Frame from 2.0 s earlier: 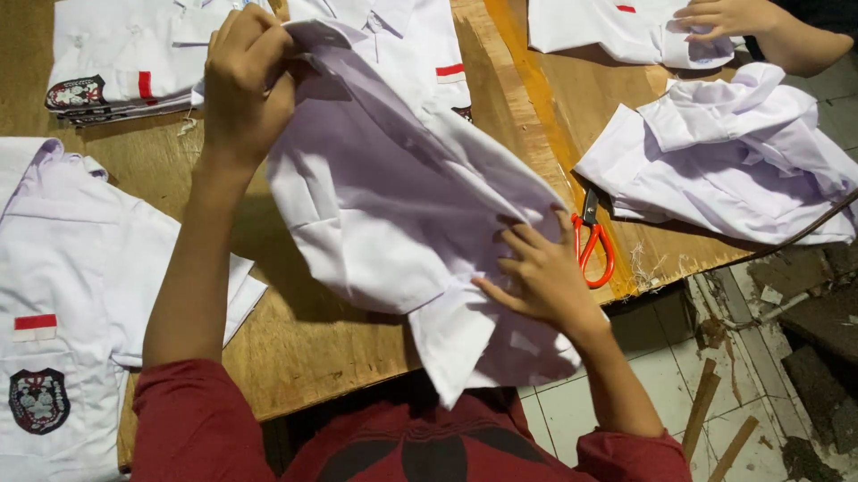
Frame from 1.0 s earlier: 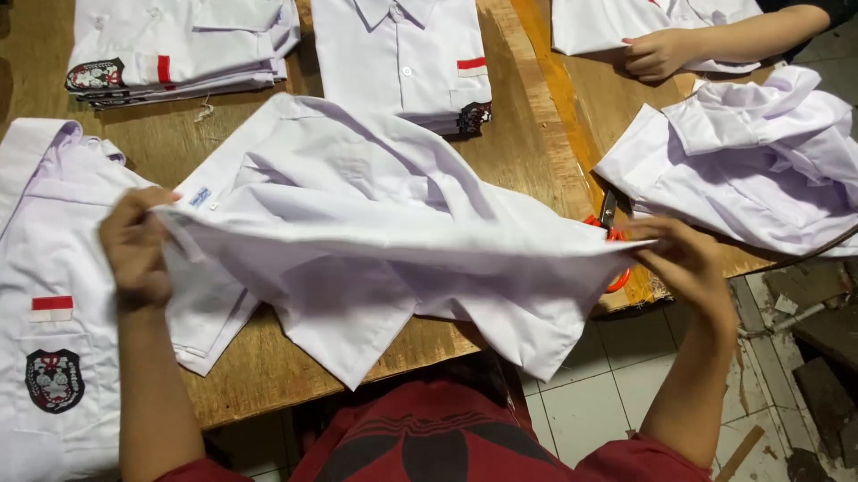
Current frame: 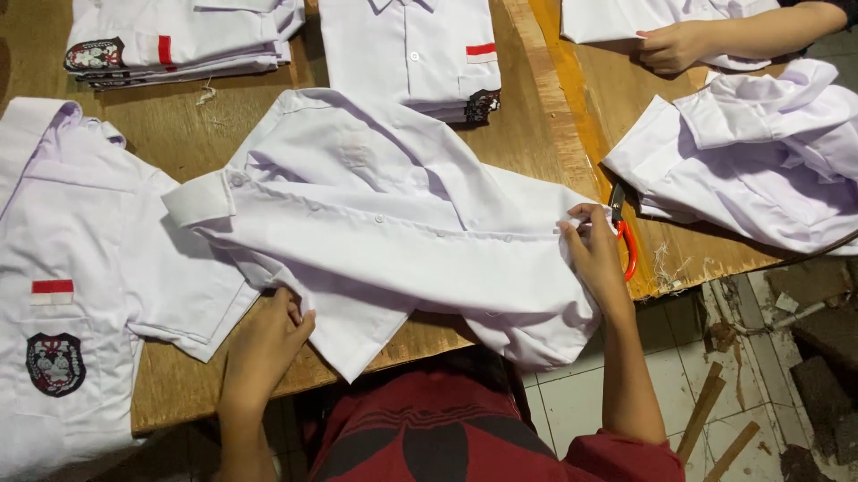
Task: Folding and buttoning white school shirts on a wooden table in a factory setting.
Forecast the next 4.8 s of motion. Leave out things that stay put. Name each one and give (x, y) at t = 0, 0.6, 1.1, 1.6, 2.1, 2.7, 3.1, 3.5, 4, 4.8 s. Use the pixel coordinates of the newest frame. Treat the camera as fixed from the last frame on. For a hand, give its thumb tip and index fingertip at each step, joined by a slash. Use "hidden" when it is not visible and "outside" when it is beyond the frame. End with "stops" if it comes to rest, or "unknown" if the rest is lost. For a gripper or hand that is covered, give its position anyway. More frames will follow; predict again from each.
white school shirt with badge: (395, 234) (397, 231) (399, 229) (409, 211) (396, 256) (395, 254) (422, 221) (411, 211) (408, 219) (409, 230)
left hand: (313, 314)/(292, 324) (221, 345)/(214, 331) (253, 122)/(303, 77) (227, 66)/(242, 60) (274, 219)/(273, 211) (341, 140)/(316, 127) (213, 54)/(225, 47) (243, 79)/(217, 45) (265, 250)/(233, 236) (250, 310)/(232, 287)
right hand: (564, 223)/(570, 216) (587, 198)/(592, 182) (565, 208)/(577, 206) (646, 147)/(649, 137) (585, 273)/(596, 270) (594, 248)/(618, 243) (640, 190)/(653, 166) (599, 166)/(600, 142) (593, 261)/(602, 255) (618, 310)/(625, 303)

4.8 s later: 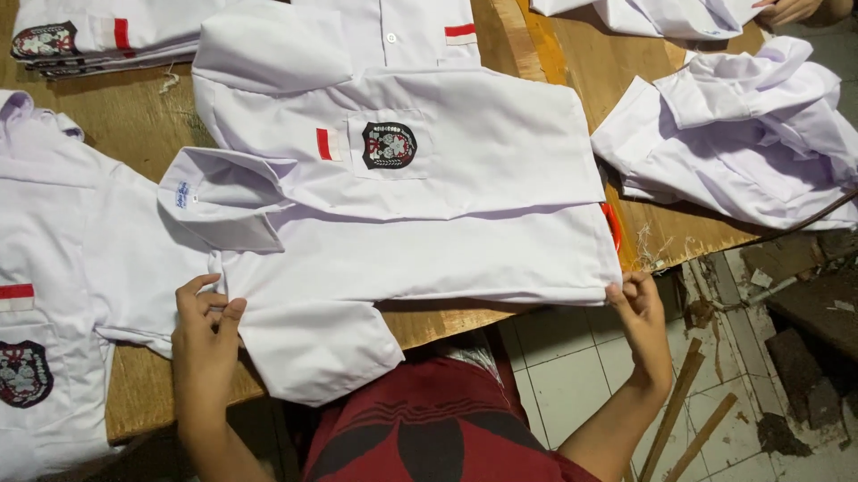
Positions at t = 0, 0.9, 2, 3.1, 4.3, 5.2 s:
white school shirt with badge: (399, 214) (401, 216) (397, 198) (388, 180) (376, 178) (376, 177)
left hand: (237, 303)/(217, 280) (267, 341)/(239, 332) (184, 64)/(185, 64) (419, 239)/(428, 194) stops
right hand: (611, 288)/(617, 281) (597, 306)/(602, 300) (572, 66)/(592, 38) (502, 241)/(498, 218) (633, 220)/(644, 211) (590, 239)/(612, 231)

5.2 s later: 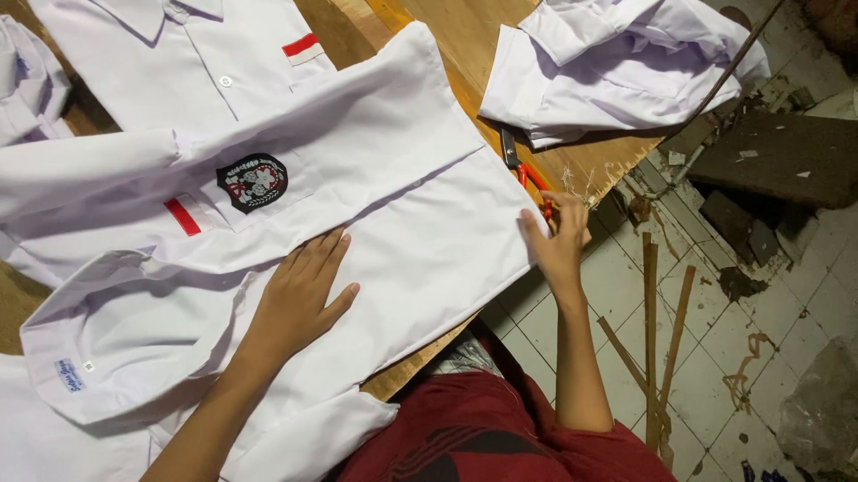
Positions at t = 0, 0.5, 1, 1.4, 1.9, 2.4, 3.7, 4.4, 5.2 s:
white school shirt with badge: (282, 252) (281, 252) (280, 253) (283, 252) (282, 249) (284, 249) (298, 263) (303, 258) (278, 282)
left hand: (357, 285)/(348, 238) (356, 284)/(347, 238) (356, 284)/(347, 238) (355, 285)/(345, 237) (355, 288)/(333, 236) (353, 286)/(335, 236) (170, 450)/(159, 407) (147, 342)/(130, 356) (148, 348)/(127, 350)
right hand: (523, 213)/(540, 196) (566, 228)/(568, 208) (585, 229)/(580, 216) (533, 226)/(527, 214) (470, 198)/(477, 171) (494, 182)/(502, 159) (489, 232)/(482, 215) (336, 305)/(343, 300) outside

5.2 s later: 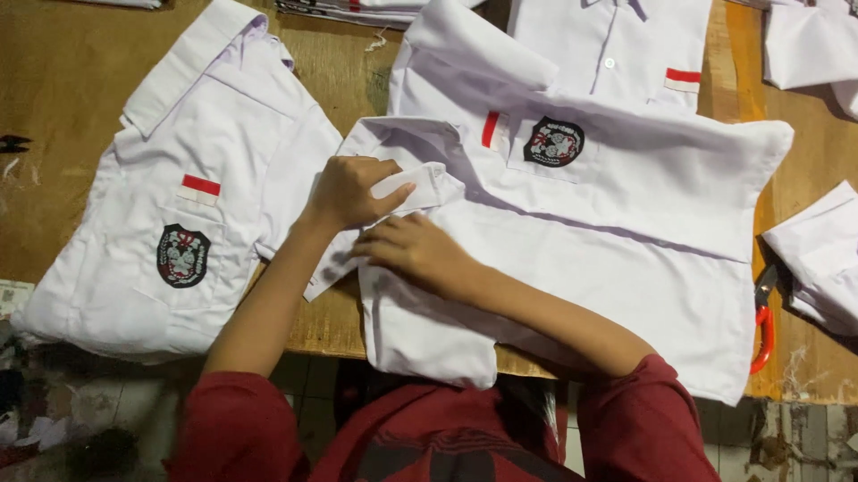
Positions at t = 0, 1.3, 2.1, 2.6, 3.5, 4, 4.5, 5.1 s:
left hand: (410, 186)/(395, 176) (409, 183)/(393, 181) (406, 182)/(393, 183) (414, 150)/(438, 100) (402, 156)/(414, 135) (439, 184)/(422, 183) (423, 180)/(409, 181) (418, 174)/(402, 179)
right hand: (365, 261)/(351, 253) (413, 314)/(382, 282) (456, 268)/(435, 255) (625, 230)/(615, 203) (731, 270)/(691, 217) (456, 145)/(460, 134) (449, 161)/(452, 161) (436, 179)/(433, 174)

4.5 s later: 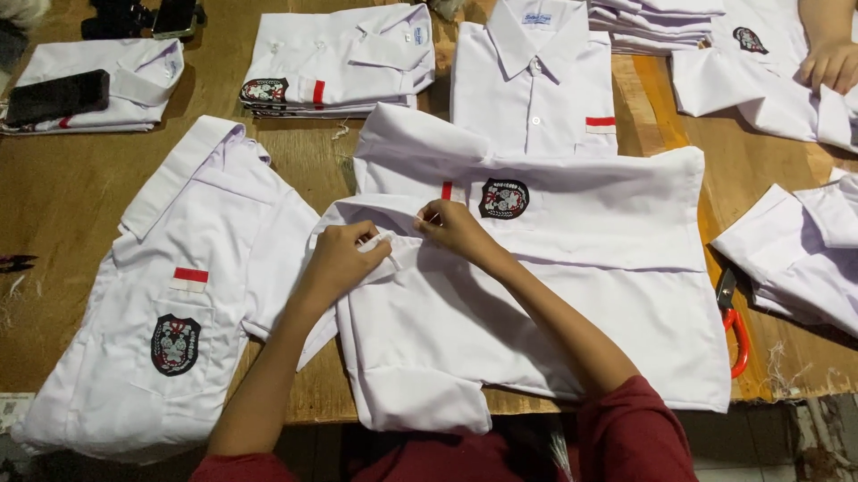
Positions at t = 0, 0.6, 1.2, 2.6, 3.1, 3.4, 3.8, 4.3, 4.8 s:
left hand: (389, 246)/(377, 249) (385, 241)/(373, 248) (398, 234)/(389, 241) (401, 236)/(398, 243) (396, 229)/(393, 231) (378, 223)/(394, 205) (390, 228)/(393, 229) stops
right hand: (413, 225)/(417, 225) (404, 243)/(401, 239) (402, 239)/(410, 249) (401, 242)/(405, 244) (409, 236)/(411, 235) (410, 240)/(414, 236) (408, 240)/(405, 236) (405, 247)/(407, 246) (404, 247)/(405, 255)

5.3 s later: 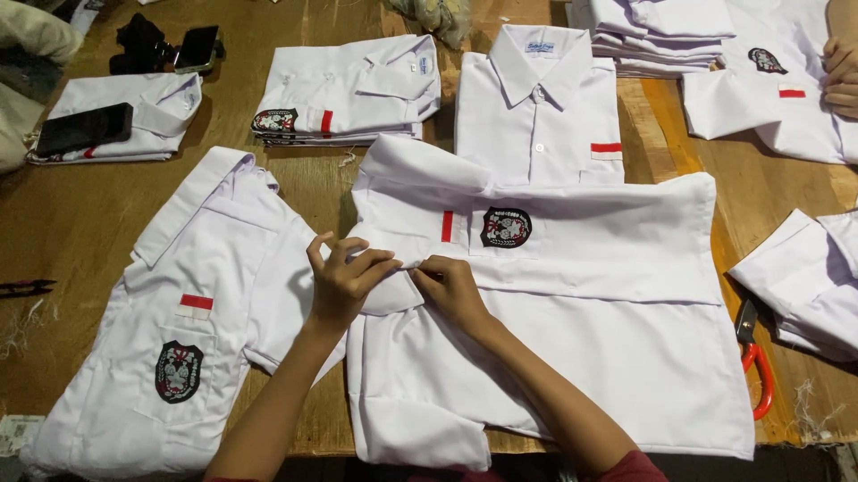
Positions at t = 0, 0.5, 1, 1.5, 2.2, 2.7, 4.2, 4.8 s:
left hand: (396, 262)/(395, 264) (399, 266)/(397, 264) (398, 263)/(398, 265) (399, 261)/(398, 264) (395, 255)/(395, 260) (394, 256)/(397, 259) (375, 249)/(386, 256) (382, 255)/(389, 262)

